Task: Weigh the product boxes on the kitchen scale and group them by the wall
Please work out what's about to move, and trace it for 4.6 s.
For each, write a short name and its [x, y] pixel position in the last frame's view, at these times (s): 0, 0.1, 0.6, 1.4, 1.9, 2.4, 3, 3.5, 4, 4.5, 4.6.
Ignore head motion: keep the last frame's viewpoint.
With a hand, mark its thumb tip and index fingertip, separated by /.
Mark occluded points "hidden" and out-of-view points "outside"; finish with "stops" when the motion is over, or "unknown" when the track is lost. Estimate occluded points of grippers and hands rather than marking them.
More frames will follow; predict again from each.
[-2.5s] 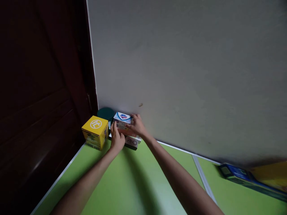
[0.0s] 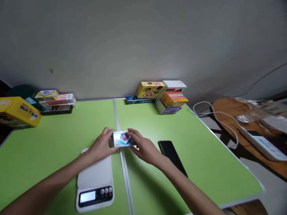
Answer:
white and blue soap box: [124, 139] [133, 128] [151, 103] stops
yellow and white soap box: [47, 95] [47, 95] [47, 95] [47, 95] [47, 95] [48, 96] [90, 164] [90, 169] [95, 165] [148, 108] [152, 103]
left hand: [117, 146]/[118, 134] [129, 134]/[128, 124] [149, 107]/[148, 100] [120, 120]/[124, 114] [59, 114]/[61, 103] [50, 106]/[50, 96] [83, 176]/[85, 155] [74, 182]/[76, 155] [84, 177]/[89, 156] [144, 115]/[143, 105] [150, 109]/[149, 101]
right hand: [132, 145]/[125, 133] [140, 134]/[134, 125] [151, 109]/[150, 103] [124, 121]/[119, 116] [63, 110]/[60, 105] [55, 102]/[54, 94] [99, 170]/[95, 155] [109, 174]/[106, 154] [107, 173]/[98, 155] [153, 112]/[152, 106] [155, 108]/[155, 102]

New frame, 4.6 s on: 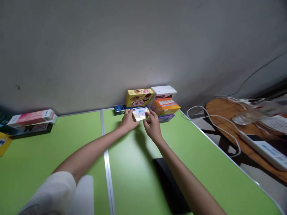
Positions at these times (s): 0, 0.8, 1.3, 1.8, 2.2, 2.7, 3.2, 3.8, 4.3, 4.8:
pink toothpaste box: [31, 118] [31, 118] [31, 118] [31, 118] [31, 121] [47, 188] [62, 213] [63, 212] [67, 206] [93, 185]
left hand: [138, 122]/[136, 112] [140, 117]/[138, 109] [97, 148]/[101, 143] [33, 142]/[37, 132] [38, 135]/[40, 125] [30, 206]/[38, 178] outside/[39, 203] outside outside outside/[58, 192]
right hand: [144, 120]/[143, 113] [143, 115]/[143, 108] [98, 148]/[93, 149] [49, 125]/[49, 119] [39, 121]/[43, 117] [67, 190]/[63, 171] [94, 214]/[92, 184] outside/[110, 214] [88, 211]/[96, 191] [113, 205]/[114, 181]

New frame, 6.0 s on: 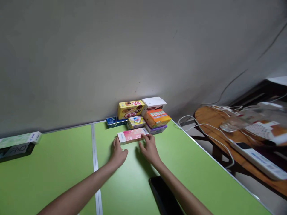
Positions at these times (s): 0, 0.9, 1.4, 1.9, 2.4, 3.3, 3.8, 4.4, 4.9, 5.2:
silver R&O toothpaste box: [14, 152] [14, 152] [16, 153] [28, 170] outside outside outside [134, 132] stops
right hand: [140, 142]/[140, 135] [63, 184]/[58, 179] [24, 160]/[22, 149] [31, 173]/[30, 166] outside outside outside/[92, 214] [144, 135]/[145, 127] [144, 135]/[144, 127] [128, 149]/[126, 144]

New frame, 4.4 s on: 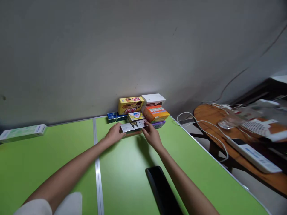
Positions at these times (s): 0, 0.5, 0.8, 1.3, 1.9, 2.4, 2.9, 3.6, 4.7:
light green toothpaste box: [23, 133] [23, 133] [23, 133] [23, 133] [32, 136] outside outside outside [136, 141]
left hand: [124, 134]/[123, 127] [125, 132]/[123, 122] [112, 139]/[112, 129] [48, 155]/[55, 145] [27, 146]/[34, 132] outside outside outside [122, 151]/[122, 142]
right hand: [143, 128]/[144, 121] [143, 129]/[143, 121] [128, 140]/[126, 136] [60, 147]/[58, 142] [45, 139]/[46, 131] outside/[76, 195] outside/[92, 198] outside/[82, 209] [149, 145]/[148, 136]

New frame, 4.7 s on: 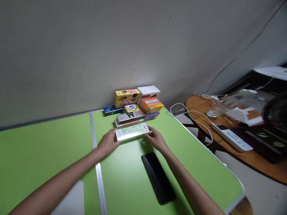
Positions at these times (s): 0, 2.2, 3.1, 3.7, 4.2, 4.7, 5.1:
yellow cube box: hidden outside outside outside [69, 203] [184, 136] [164, 119]
left hand: [120, 142]/[119, 133] outside outside outside unknown
right hand: [145, 135]/[144, 127] outside outside/[71, 206] outside/[81, 212] outside/[88, 204] [195, 154]/[191, 139] [172, 131]/[169, 121]

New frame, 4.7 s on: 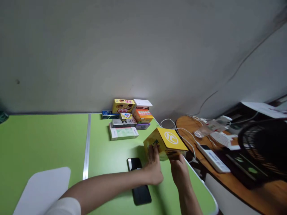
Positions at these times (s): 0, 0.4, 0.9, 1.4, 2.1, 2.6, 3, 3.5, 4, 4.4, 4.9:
yellow cube box: [165, 144] [153, 128] [152, 127] [148, 128] stops
dark green round jar: [3, 117] [3, 117] [3, 117] [3, 117] [1, 112] [15, 136] [33, 180] [26, 187] [26, 187] [26, 187] [78, 181]
left hand: [158, 178]/[153, 146] [151, 153]/[144, 131] [149, 152]/[143, 129] [50, 177]/[63, 148] outside outside outside outside outside outside outside/[53, 171]
right hand: [170, 159]/[169, 147] [157, 139]/[155, 130] [155, 138]/[155, 130] [84, 169]/[78, 157] outside outside/[7, 132] [1, 214]/[37, 166] [26, 214]/[62, 160] [35, 214]/[68, 162] outside/[59, 162] [54, 214]/[87, 163]

